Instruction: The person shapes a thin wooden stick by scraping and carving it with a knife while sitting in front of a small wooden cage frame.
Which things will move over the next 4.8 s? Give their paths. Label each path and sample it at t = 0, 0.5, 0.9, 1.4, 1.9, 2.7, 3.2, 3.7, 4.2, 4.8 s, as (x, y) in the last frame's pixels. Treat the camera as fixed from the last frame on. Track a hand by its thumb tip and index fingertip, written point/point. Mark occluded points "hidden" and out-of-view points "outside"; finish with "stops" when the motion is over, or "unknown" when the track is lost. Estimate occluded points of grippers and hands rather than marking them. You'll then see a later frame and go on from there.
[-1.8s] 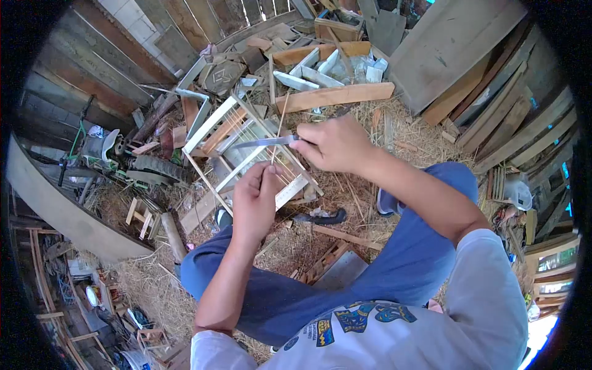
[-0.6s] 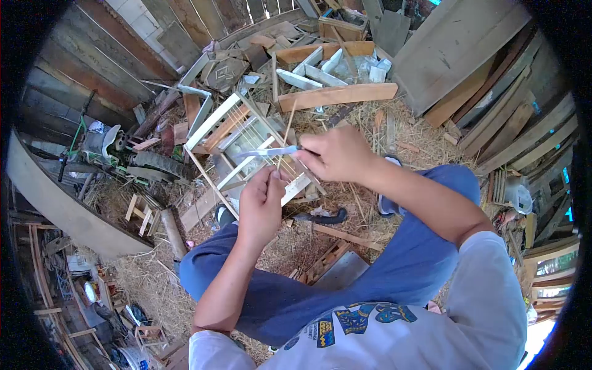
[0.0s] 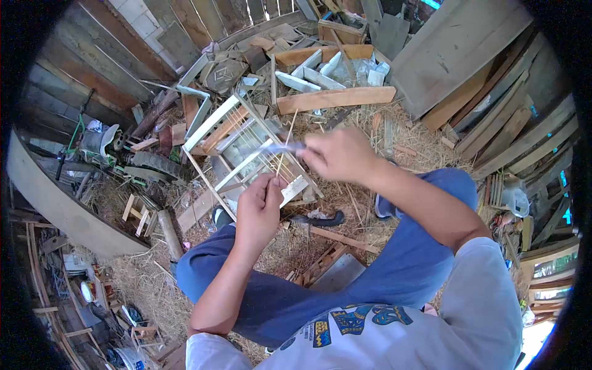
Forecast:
black-handled knife: (289, 147) (281, 162) (288, 142) (322, 90) (288, 155) (316, 97) (280, 164) (280, 165) (281, 155) (318, 94)
right hand: (305, 152)/(323, 153) (295, 168)/(315, 167) (300, 152)/(317, 152) (327, 101)/(336, 106) (302, 158)/(320, 160) (325, 106)/(332, 118) (294, 171)/(311, 168) (294, 170)/(310, 166) (295, 159)/(313, 157) (321, 110)/(332, 116)

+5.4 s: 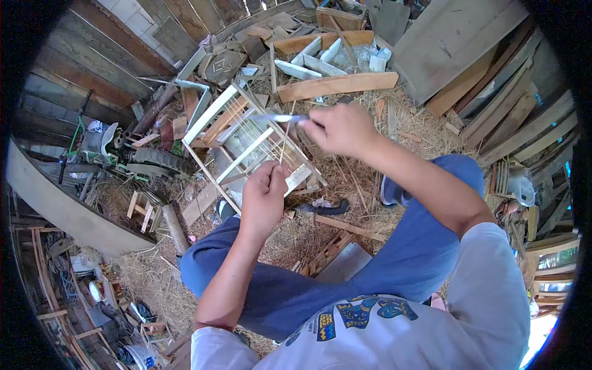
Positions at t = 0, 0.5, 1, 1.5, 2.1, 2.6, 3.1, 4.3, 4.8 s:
black-handled knife: (292, 118) (282, 144) (287, 141) (320, 78) (320, 91) (308, 87) (312, 81) (291, 144) (288, 147)
thin wooden stick: (281, 159) (278, 157) (278, 166) (279, 169) (283, 174) (288, 161) (291, 157) (278, 155) (281, 159)
right hand: (303, 128)/(321, 128) (299, 141)/(316, 144) (301, 139)/(319, 136) (323, 90)/(332, 99) (322, 95)/(335, 104) (299, 116)/(304, 121) (301, 116)/(308, 117) (305, 149)/(313, 143) (304, 152)/(313, 146)

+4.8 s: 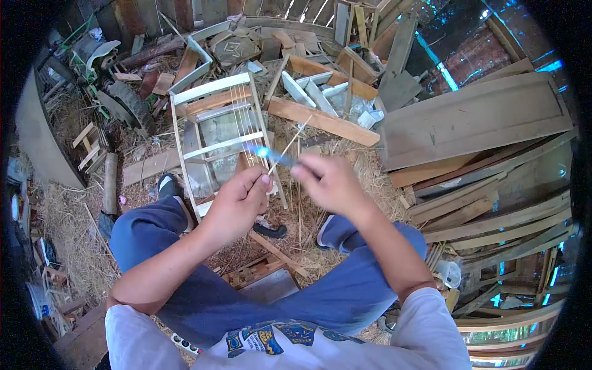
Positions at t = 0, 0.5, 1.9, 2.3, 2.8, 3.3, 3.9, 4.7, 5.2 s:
black-handled knife: (282, 160) (276, 164) (305, 127) (323, 120) (273, 159) (271, 165) (274, 165) (329, 103) (295, 87)
thin wooden stick: (273, 168) (269, 175) (266, 176) (259, 167) (262, 170) (261, 173) (269, 172) (272, 129) (283, 94)
left hand: (269, 178)/(271, 192) (265, 183)/(267, 198) (262, 184)/(260, 198) (256, 175)/(258, 186) (257, 177)/(260, 188) (257, 182)/(260, 194) (263, 182)/(269, 190) (265, 139)/(271, 150) (275, 103)/(277, 114)
right hand: (296, 172)/(304, 170) (296, 170)/(307, 173) (315, 140)/(325, 146) (326, 136)/(329, 144) (292, 162)/(305, 167) (284, 176)/(297, 177) (295, 170)/(308, 175) (334, 108)/(335, 119) (313, 88)/(316, 97)

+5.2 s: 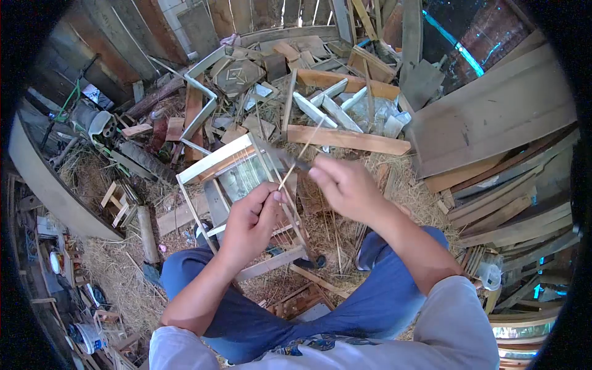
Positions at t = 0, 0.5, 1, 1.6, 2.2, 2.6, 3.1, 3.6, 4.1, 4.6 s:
black-handled knife: (298, 163) (297, 171) (384, 176) (385, 264) (436, 212) (455, 191) (424, 192) (447, 188) (462, 180) (386, 205)
thin wooden stick: (286, 178) (279, 189) (248, 246) (285, 271) (311, 228) (334, 223) (340, 220) (374, 213) (421, 208) (387, 218)
left hand: (278, 194)/(284, 203) (274, 204)/(279, 208) (256, 250)/(267, 238) (290, 313)/(300, 306) (237, 231)/(247, 213) (222, 232)/(224, 217) (275, 227)/(274, 222) (322, 230)/(319, 227) (378, 245)/(375, 246) (359, 255)/(366, 260)
right hand: (320, 164)/(326, 167) (312, 179)/(323, 182) (369, 199)/(363, 212) (341, 297)/(364, 292) (394, 244)/(414, 240) (413, 219)/(431, 219) (394, 217)/(411, 222) (414, 205)/(420, 211) (428, 196)/(437, 200) (398, 227)/(390, 220)

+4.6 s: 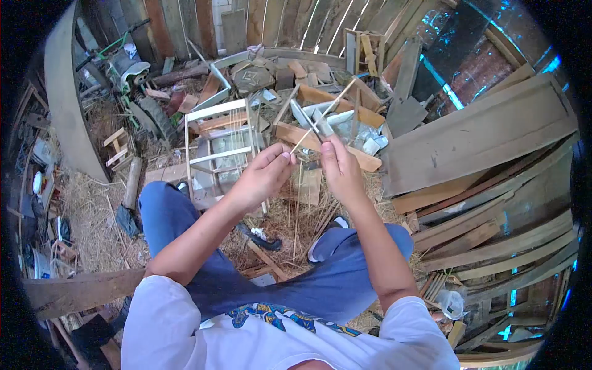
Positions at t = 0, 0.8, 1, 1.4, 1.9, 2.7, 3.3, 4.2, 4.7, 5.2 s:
black-handled knife: (316, 129) (279, 150) (276, 148) (279, 143) (343, 123) (276, 144) (284, 150) (382, 136) (297, 164) (315, 146)
thin wooden stick: (312, 129) (298, 127) (297, 125) (293, 121) (293, 137) (274, 126) (301, 122) (324, 141) (321, 134) (308, 136)
left hand: (290, 154)/(295, 162) (277, 154)/(283, 160) (275, 153)/(281, 160) (273, 147)/(279, 155) (272, 159)/(273, 170) (258, 155)/(265, 162) (273, 159)/(279, 165) (297, 170)/(300, 178) (292, 169)/(298, 176) (285, 164)/(288, 172)
right hand: (323, 145)/(322, 149) (289, 158)/(296, 159) (285, 155)/(295, 157) (288, 150)/(299, 150) (338, 126)/(342, 128) (284, 152)/(292, 152) (292, 158)/(302, 155) (386, 141)/(384, 147) (307, 170)/(316, 170) (322, 153)/(332, 154)

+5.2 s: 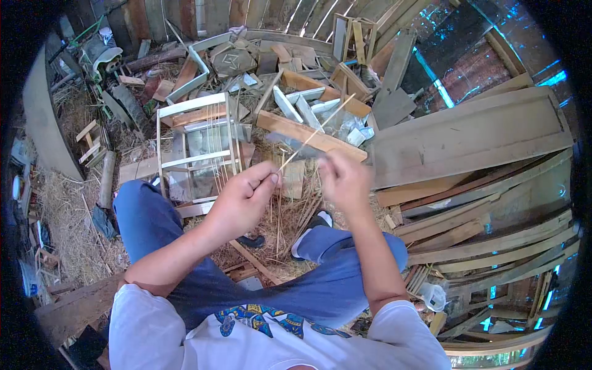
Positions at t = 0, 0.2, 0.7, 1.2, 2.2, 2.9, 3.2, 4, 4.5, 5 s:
black-handled knife: (311, 152) (354, 125) (327, 133) (243, 178) (354, 116) (252, 165) (256, 163) (373, 108) (253, 168) (262, 158)
thin wooden stick: (305, 143) (305, 146) (264, 144) (268, 138) (269, 134) (277, 131) (280, 128) (271, 136) (274, 133) (279, 128)
left hand: (277, 177)/(281, 186) (272, 185)/(275, 194) (235, 184)/(246, 192) (234, 189)/(242, 192) (238, 169)/(245, 178) (245, 172)/(253, 180) (246, 173)/(254, 180) (239, 175)/(244, 186) (245, 173)/(251, 178) (249, 166)/(254, 176)
right hand: (319, 161)/(329, 162) (360, 136)/(362, 141) (328, 139)/(330, 141) (252, 185)/(264, 179) (353, 119)/(349, 126) (261, 171)/(275, 172) (265, 170)/(276, 169) (374, 115)/(372, 124) (263, 172)/(277, 174) (272, 165)/(285, 164)

